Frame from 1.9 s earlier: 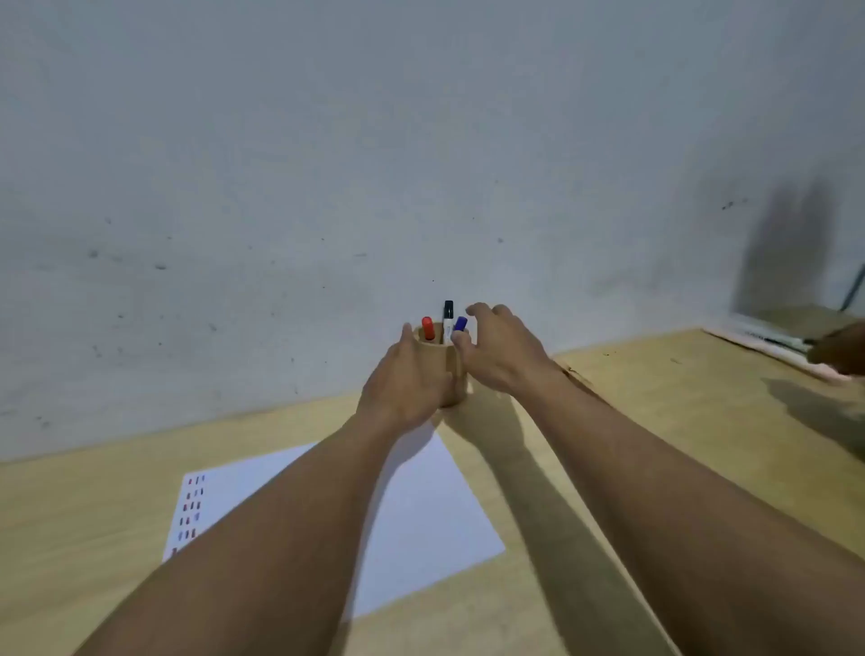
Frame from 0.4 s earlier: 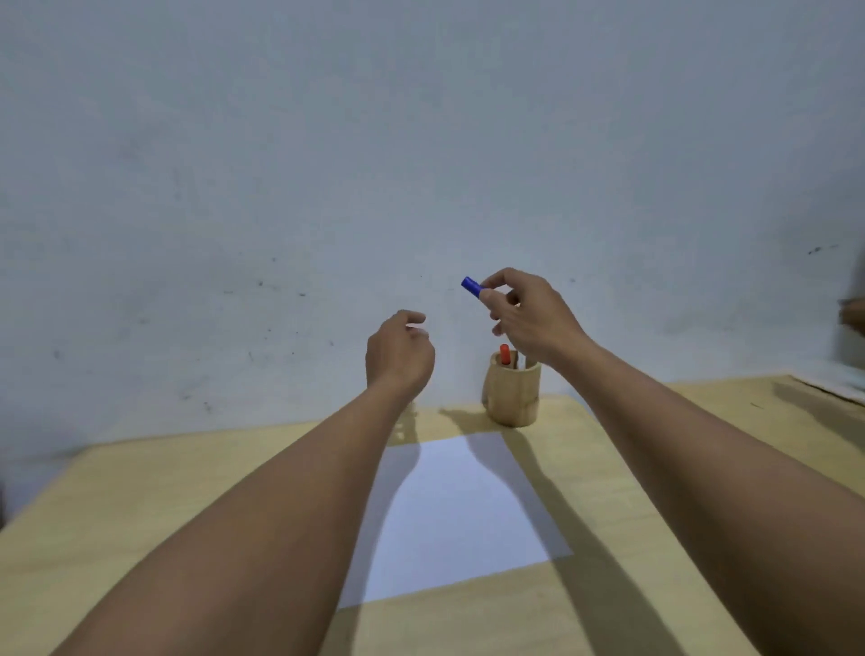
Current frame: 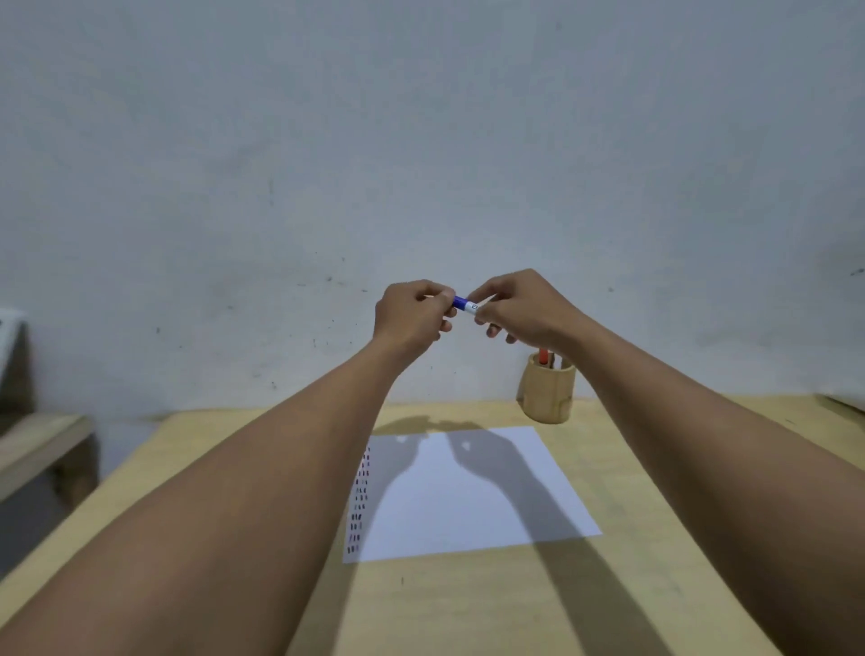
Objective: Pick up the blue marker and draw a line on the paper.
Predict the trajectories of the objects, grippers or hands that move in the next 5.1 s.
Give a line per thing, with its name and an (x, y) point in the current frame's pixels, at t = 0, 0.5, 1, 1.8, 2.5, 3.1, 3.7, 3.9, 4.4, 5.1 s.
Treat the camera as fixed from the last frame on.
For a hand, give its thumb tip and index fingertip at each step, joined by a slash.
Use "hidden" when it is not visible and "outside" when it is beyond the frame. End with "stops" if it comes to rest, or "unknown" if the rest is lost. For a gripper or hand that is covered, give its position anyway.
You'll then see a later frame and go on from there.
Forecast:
blue marker: (472, 307) (482, 286) (487, 294) (435, 360) (419, 385) (405, 407) stops
blue marker cap: (458, 302) (438, 290) (437, 302) (335, 420) (333, 441) stops
left hand: (442, 294)/(455, 299) (421, 287)/(434, 290) (427, 292)/(436, 307) (324, 421)/(337, 415) (319, 459)/(312, 471) (326, 466)/(317, 439) stops
right hand: (483, 312)/(470, 307) (468, 278)/(469, 284) (462, 292)/(457, 294) (405, 364)/(402, 365) (390, 397)/(390, 401) (385, 420)/(390, 430) (384, 424)/(386, 437) (385, 424)/(387, 437) (385, 424)/(389, 437) (391, 420)/(389, 434)

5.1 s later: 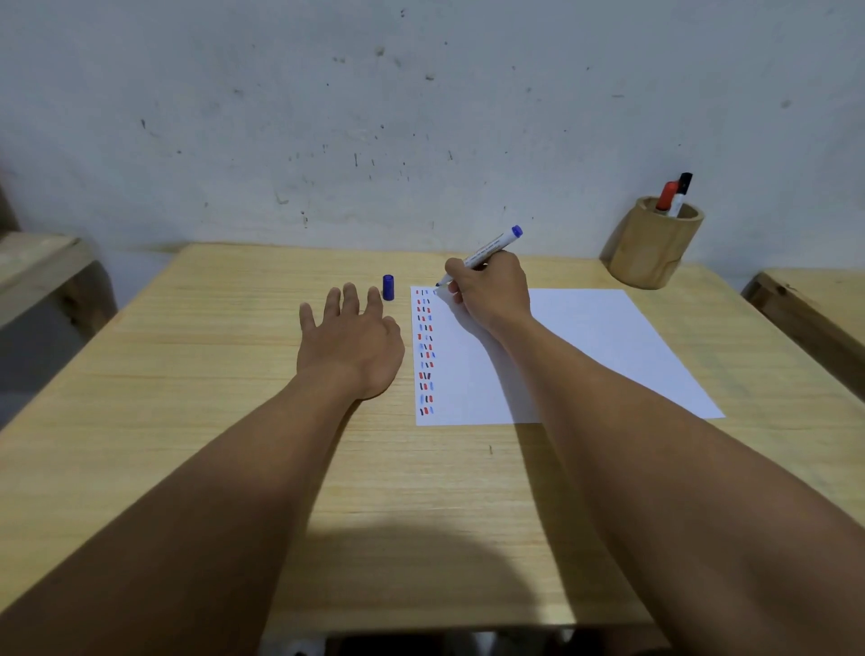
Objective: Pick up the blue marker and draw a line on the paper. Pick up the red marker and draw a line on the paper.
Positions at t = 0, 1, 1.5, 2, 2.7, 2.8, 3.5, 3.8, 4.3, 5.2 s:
blue marker: (481, 256) (520, 207) (593, 140) (573, 125) (621, 152) (643, 149) (745, 148) (700, 167) (665, 201) (665, 201)
blue marker cap: (388, 287) (424, 212) (515, 140) (536, 96) (599, 78) (627, 69) (779, 95) (723, 125) (667, 193) (667, 193)
red marker: (664, 206) (664, 206) (664, 206) (664, 206) (664, 206) (664, 206) (664, 206) (664, 206) (664, 206) (686, 185)
red marker cap: (668, 195) (668, 195) (668, 195) (668, 195) (668, 195) (668, 195) (668, 195) (668, 195) (668, 195) (701, 154)
left hand: (383, 316)/(369, 285) (420, 198)/(425, 197) (499, 129)/(513, 133) (522, 71)/(532, 68) (600, 64)/(599, 48) (631, 61)/(623, 48) (681, 248)/(630, 192) (681, 248)/(649, 220) (675, 248)/(646, 219) (677, 257)/(646, 222)
right hand: (458, 268)/(454, 286) (498, 209)/(501, 216) (580, 133)/(586, 142) (594, 127)/(581, 133) (625, 148)/(607, 148) (649, 145)/(629, 146) (744, 146)/(744, 135) (700, 168)/(697, 166) (679, 193)/(669, 199) (698, 167)/(690, 180)

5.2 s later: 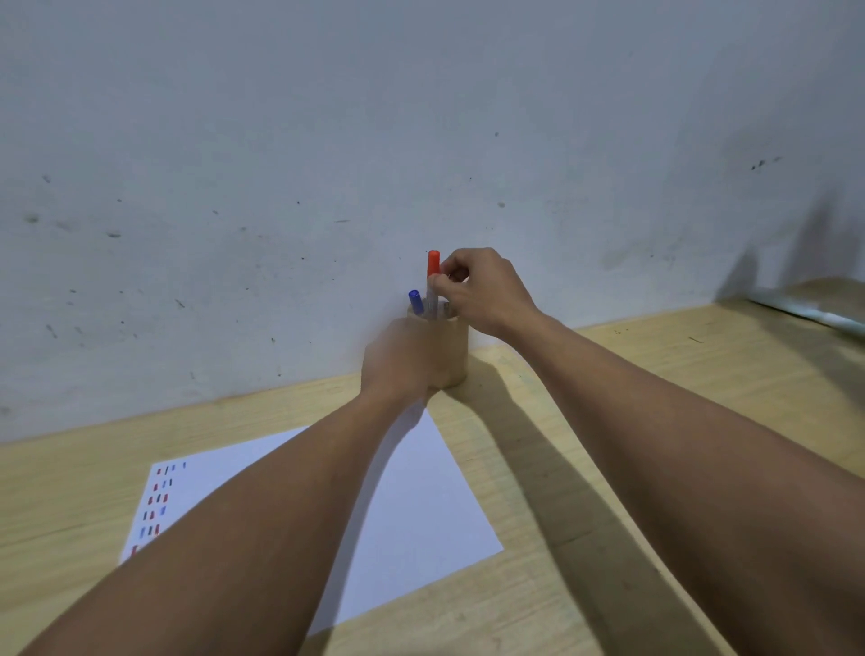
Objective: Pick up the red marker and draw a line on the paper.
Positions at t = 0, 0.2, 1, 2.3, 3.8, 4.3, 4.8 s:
red marker: (432, 291) (437, 268) (281, 241) (200, 249) (227, 390) (221, 402) (228, 416)
red marker cap: (434, 262) (440, 227) (259, 223) (93, 263) (101, 482) stops
left hand: (452, 357)/(422, 324) (447, 348)/(409, 313) (225, 199)/(257, 192) (74, 235)/(106, 273) (89, 488)/(71, 462) (87, 527)/(91, 477) (88, 534)/(91, 481)
right hand: (436, 274)/(437, 285) (440, 237)/(443, 244) (271, 228)/(285, 245) (138, 247)/(132, 256) (181, 410)/(179, 417) (181, 431)/(203, 442) (191, 442)/(210, 462)

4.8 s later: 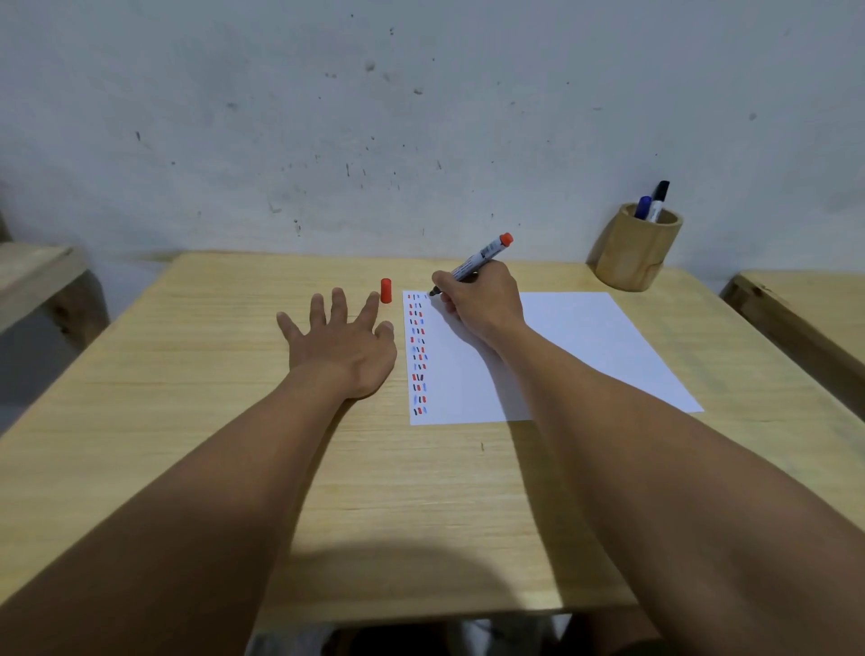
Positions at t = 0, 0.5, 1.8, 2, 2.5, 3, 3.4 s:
red marker: (473, 264) (469, 265) (481, 257) (490, 243) (542, 194) (612, 153) (604, 148)
red marker cap: (385, 289) (385, 289) (385, 289) (388, 291) (444, 201) (533, 148) (559, 123)
left hand: (383, 320)/(371, 289) (384, 320)/(371, 287) (385, 283)/(377, 256) (375, 280)/(387, 280) (426, 187)/(441, 191) (512, 139)/(523, 139) (532, 122)/(546, 118)
right hand: (441, 278)/(447, 298) (439, 280)/(446, 303) (451, 262)/(449, 273) (464, 251)/(458, 262) (529, 192)/(522, 198) (605, 143)/(601, 153) (626, 151)/(629, 166)

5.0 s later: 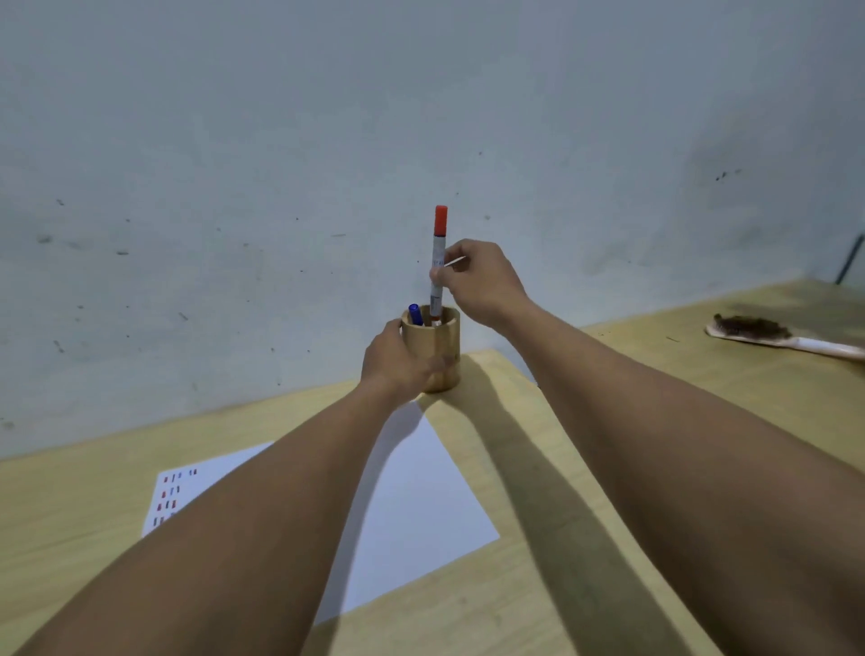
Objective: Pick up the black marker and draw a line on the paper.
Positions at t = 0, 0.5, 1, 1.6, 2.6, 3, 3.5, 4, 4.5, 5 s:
red marker: (438, 265) (423, 296) (431, 312) stops
red marker cap: (441, 220) (420, 273) (432, 294) stops
black marker: hidden hidden (437, 307) (442, 294) (337, 298) (272, 300) (250, 234) (229, 278) (225, 347) (225, 401)
black marker cap: hidden hidden (437, 290) (442, 273) (274, 247) (184, 261) (146, 247) (123, 296) (105, 421) (93, 504)
left hand: (452, 355)/(412, 321) (438, 354)/(415, 330) (443, 353)/(413, 325) (446, 352)/(415, 326) (230, 246)/(258, 235) (160, 260)/(185, 243) (146, 244)/(168, 251) (116, 280)/(140, 303) (69, 423)/(54, 429) (79, 503)/(94, 497)
right hand: (436, 266)/(438, 263) (425, 301)/(431, 313) (446, 309)/(444, 302) (444, 295)/(447, 293) (291, 260)/(291, 267) (246, 296)/(257, 287) (208, 184)/(207, 225) (163, 280)/(162, 287) (174, 358)/(167, 357) (176, 426)/(171, 429)

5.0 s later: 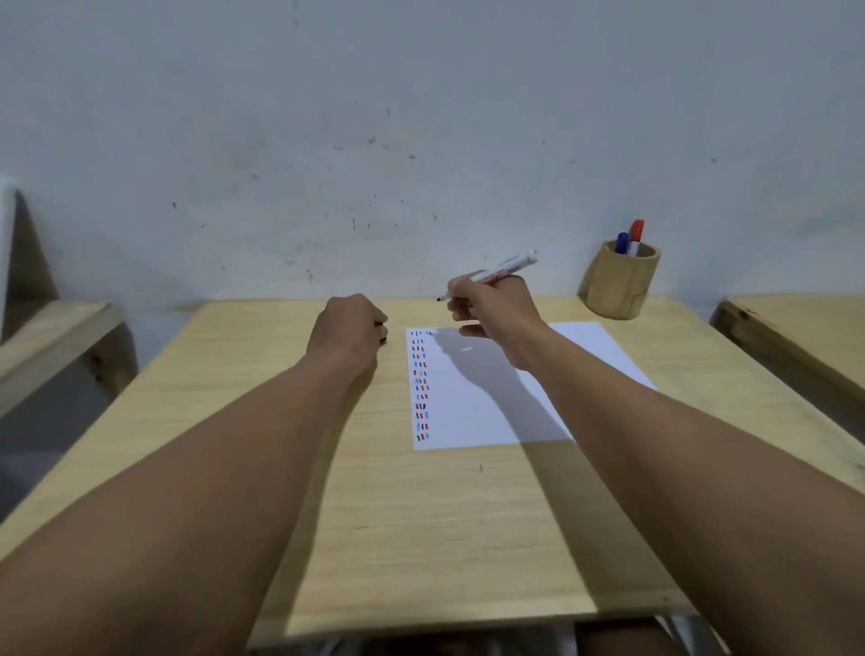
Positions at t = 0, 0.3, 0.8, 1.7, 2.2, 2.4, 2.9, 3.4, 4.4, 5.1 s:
black marker: (489, 276) (479, 287) (474, 291) (471, 302) (472, 303) (471, 303) (484, 287) (490, 275) (591, 211) (589, 203)
black marker cap: (381, 333) (381, 335) (381, 335) (381, 335) (381, 335) (381, 335) (381, 335) (397, 313) (514, 216) (524, 195)
left hand: (371, 331)/(384, 328) (372, 329)/(371, 304) (370, 354)/(354, 328) (371, 355)/(355, 327) (371, 354)/(354, 328) (371, 355)/(354, 327) (364, 334)/(345, 301) (388, 307)/(394, 299) (501, 210)/(510, 214) (509, 187)/(522, 191)
right hand: (453, 287)/(449, 289) (447, 298)/(443, 302) (447, 305)/(450, 317) (445, 316)/(447, 333) (446, 320)/(451, 336) (447, 319)/(451, 335) (453, 294)/(452, 306) (469, 279)/(465, 290) (562, 200)/(564, 211) (584, 191)/(581, 200)

